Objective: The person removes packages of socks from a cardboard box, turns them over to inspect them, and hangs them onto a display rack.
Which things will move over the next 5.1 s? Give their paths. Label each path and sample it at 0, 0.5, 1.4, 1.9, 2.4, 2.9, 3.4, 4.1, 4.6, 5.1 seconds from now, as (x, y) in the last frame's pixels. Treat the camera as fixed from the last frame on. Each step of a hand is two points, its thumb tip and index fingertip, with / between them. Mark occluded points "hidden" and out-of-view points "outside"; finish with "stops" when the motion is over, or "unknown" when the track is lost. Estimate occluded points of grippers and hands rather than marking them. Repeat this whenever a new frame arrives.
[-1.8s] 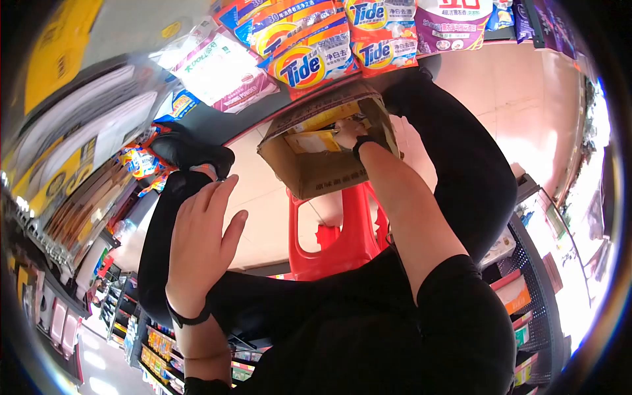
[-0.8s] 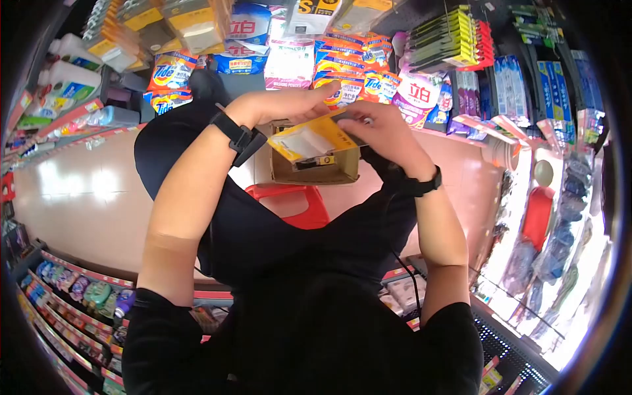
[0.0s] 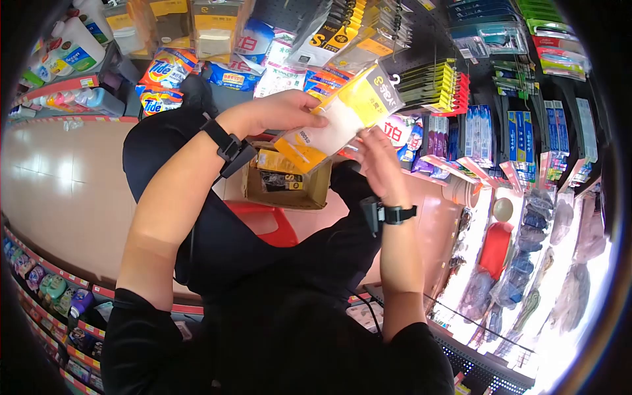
yellow pack of white socks: (336, 120) (304, 155) (306, 127) (285, 132) (284, 130) (280, 125) (270, 135) (274, 123) (246, 70) (176, 37)
left hand: (329, 123)/(330, 124) (322, 87)/(318, 95) (301, 68)/(305, 70) (286, 54)/(287, 63) (286, 54)/(283, 62) (282, 53)/(285, 58) (289, 60)/(293, 70) (276, 48)/(283, 52) (222, 26)/(212, 22) (170, 29)/(138, 28)
right hand: (366, 131)/(358, 123) (315, 153)/(311, 144) (300, 159)/(316, 144) (283, 180)/(297, 147) (284, 177)/(302, 146) (281, 177)/(293, 142) (273, 161)/(279, 130) (280, 129)/(278, 122) (242, 78)/(238, 75) (173, 42)/(169, 37)

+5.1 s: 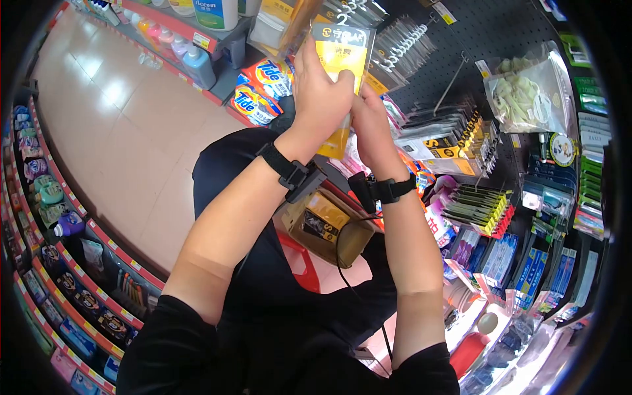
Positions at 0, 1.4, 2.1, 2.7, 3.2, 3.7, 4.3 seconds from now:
yellow pack of white socks: (341, 79) (355, 79) stops
yellow pack of black socks: (329, 210) (329, 210) (329, 210) (329, 210) (324, 212) (324, 217) (377, 239)
left hand: (344, 71)/(309, 39) (384, 189)/(386, 173) (391, 204)/(397, 193) (383, 206)/(388, 196) (387, 207)/(389, 195) (394, 213)/(399, 201) (390, 222)/(393, 208)
right hand: (345, 89)/(336, 76) (327, 253)/(327, 253) (322, 233)/(318, 235) (331, 224)/(336, 223) (331, 217)/(335, 218) (323, 228)/(325, 226) (387, 245)/(385, 240)

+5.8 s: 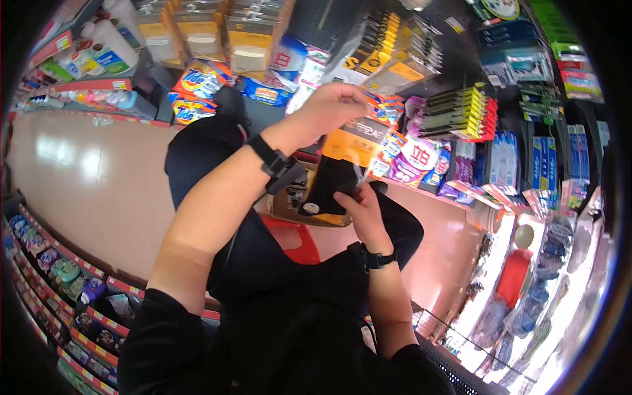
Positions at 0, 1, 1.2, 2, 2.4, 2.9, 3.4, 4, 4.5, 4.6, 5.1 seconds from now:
yellow pack of black socks: (343, 166) (328, 160) (325, 158) (298, 78) (273, 67) (225, 59) (191, 50) (180, 44) (175, 38) (179, 36) (179, 30)
left hand: (371, 110)/(370, 113) (363, 98)/(361, 100) (360, 96)/(360, 99) (299, 56)/(283, 39) (268, 45)/(258, 33) (217, 42)/(205, 31) (189, 41)/(172, 36) (193, 40)/(173, 36) (192, 32)/(177, 33) (196, 37)/(175, 30) (203, 33)/(189, 29)
right hand: (337, 194)/(339, 180) (346, 172)/(343, 158) (346, 165)/(345, 150) (306, 102)/(306, 97) (284, 92)/(282, 86) (241, 79)/(239, 71) (206, 58)/(205, 57) (204, 41)/(198, 59) (205, 24)/(199, 44) (210, 20)/(204, 43) (208, 41)/(202, 50)

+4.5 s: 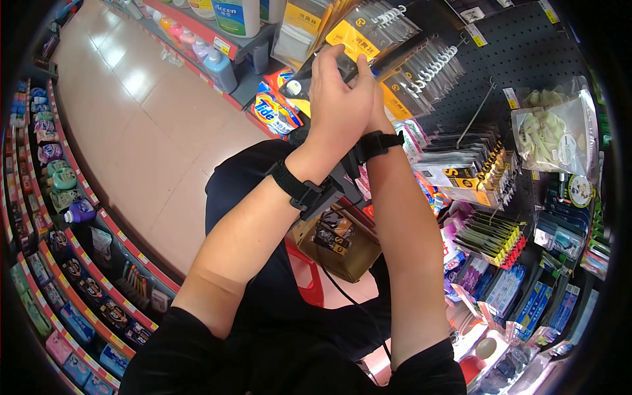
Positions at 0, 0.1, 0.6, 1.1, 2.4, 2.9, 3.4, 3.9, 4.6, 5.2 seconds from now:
black sock pack with large S label: (333, 240) (333, 240) (333, 240) (333, 240) (333, 240) (333, 240) (329, 237) (312, 239) (357, 244) (392, 262)
left hand: (364, 72)/(341, 54) (362, 78)/(341, 48) (373, 81)/(356, 60) (414, 137)/(415, 123) (409, 219)/(413, 206) (406, 226)/(411, 215) (398, 219)/(401, 208) (401, 223)/(405, 210) (407, 238)/(410, 223) (413, 258)/(416, 248)
right hand: (362, 58)/(342, 71) (365, 54)/(345, 71) (351, 73)/(338, 76) (339, 216)/(336, 217) (331, 251)/(328, 252) (336, 240)/(333, 242) (338, 241)/(340, 240) (325, 252)/(325, 253) (371, 256)/(374, 248) (419, 270)/(429, 263)

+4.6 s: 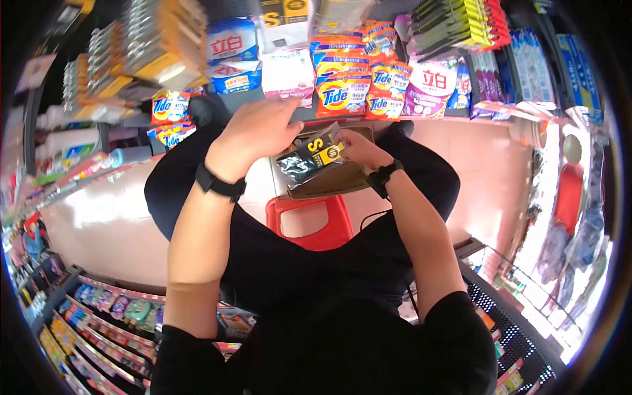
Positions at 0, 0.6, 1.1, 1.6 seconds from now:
black sock pack with large S label: (312, 158) (287, 167) (296, 141) (300, 143)
left hand: (297, 123)/(294, 104) (303, 143)/(306, 125) (284, 84)/(297, 75) (287, 81)/(297, 88)
right hand: (341, 155)/(336, 145) (336, 144)/(344, 124) (317, 163)/(310, 148) (317, 161)/(311, 148)

